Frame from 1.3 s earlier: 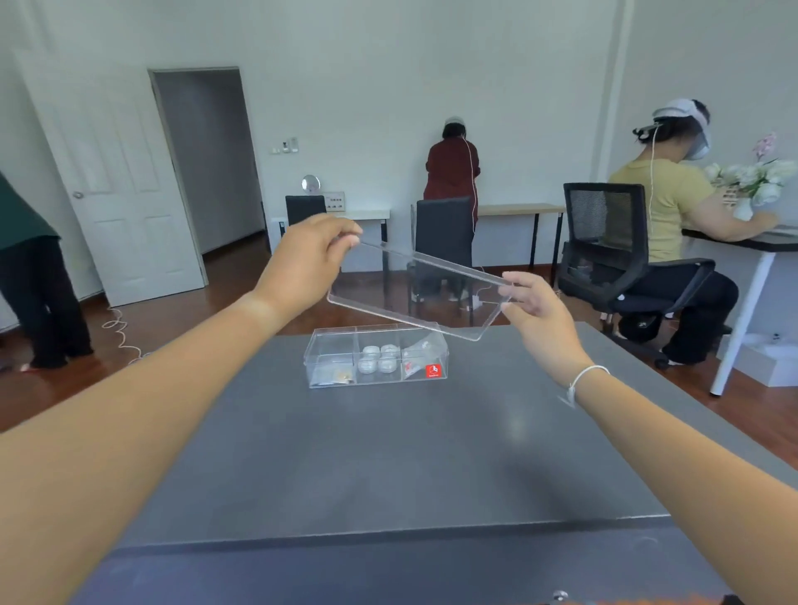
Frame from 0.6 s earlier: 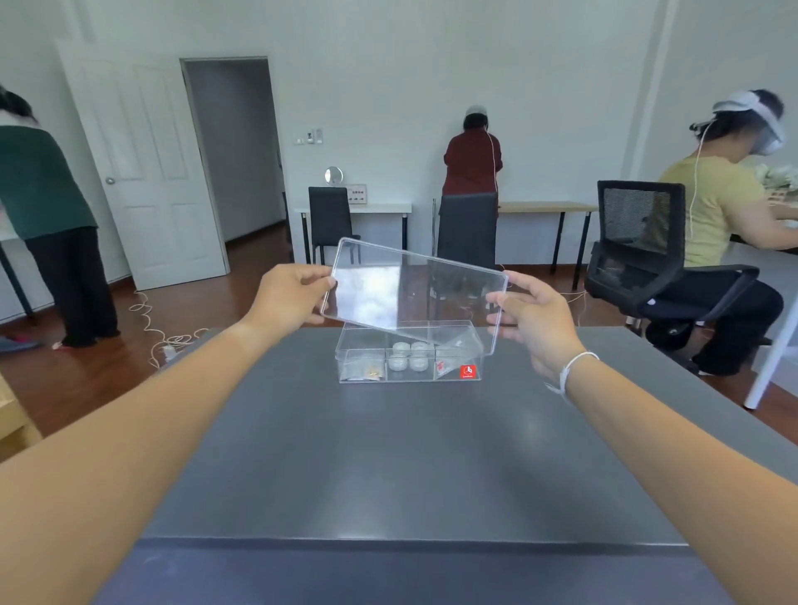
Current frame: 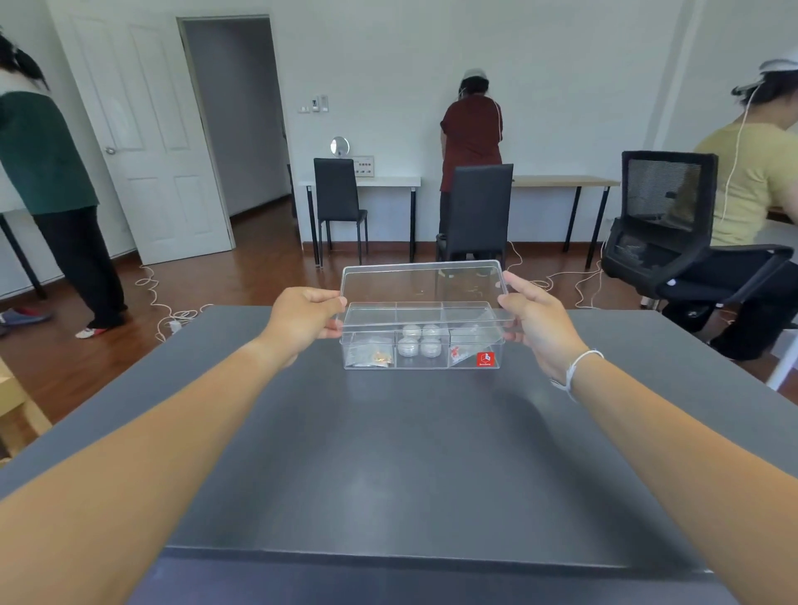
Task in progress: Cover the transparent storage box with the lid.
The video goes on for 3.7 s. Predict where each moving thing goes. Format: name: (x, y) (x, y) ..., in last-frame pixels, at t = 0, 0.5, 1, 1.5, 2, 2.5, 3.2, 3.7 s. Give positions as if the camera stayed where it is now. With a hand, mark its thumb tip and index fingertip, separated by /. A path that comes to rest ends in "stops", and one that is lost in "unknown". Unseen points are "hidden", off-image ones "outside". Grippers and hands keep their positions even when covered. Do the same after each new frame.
transparent plastic lid: (424, 296) (421, 312) (421, 318) stops
left hand: (344, 299)/(344, 296) (340, 309)/(344, 312) (341, 316)/(348, 317) (344, 316)/(349, 320) (343, 319)/(349, 318) (345, 320)/(344, 323) (338, 316)/(352, 327) (349, 324)/(347, 317)
right hand: (502, 298)/(498, 273) (496, 309)/(494, 294) (496, 313)/(489, 293) (490, 324)/(490, 300) (494, 322)/(494, 301) (492, 323)/(494, 305) (497, 325)/(499, 307) (495, 328)/(500, 308)

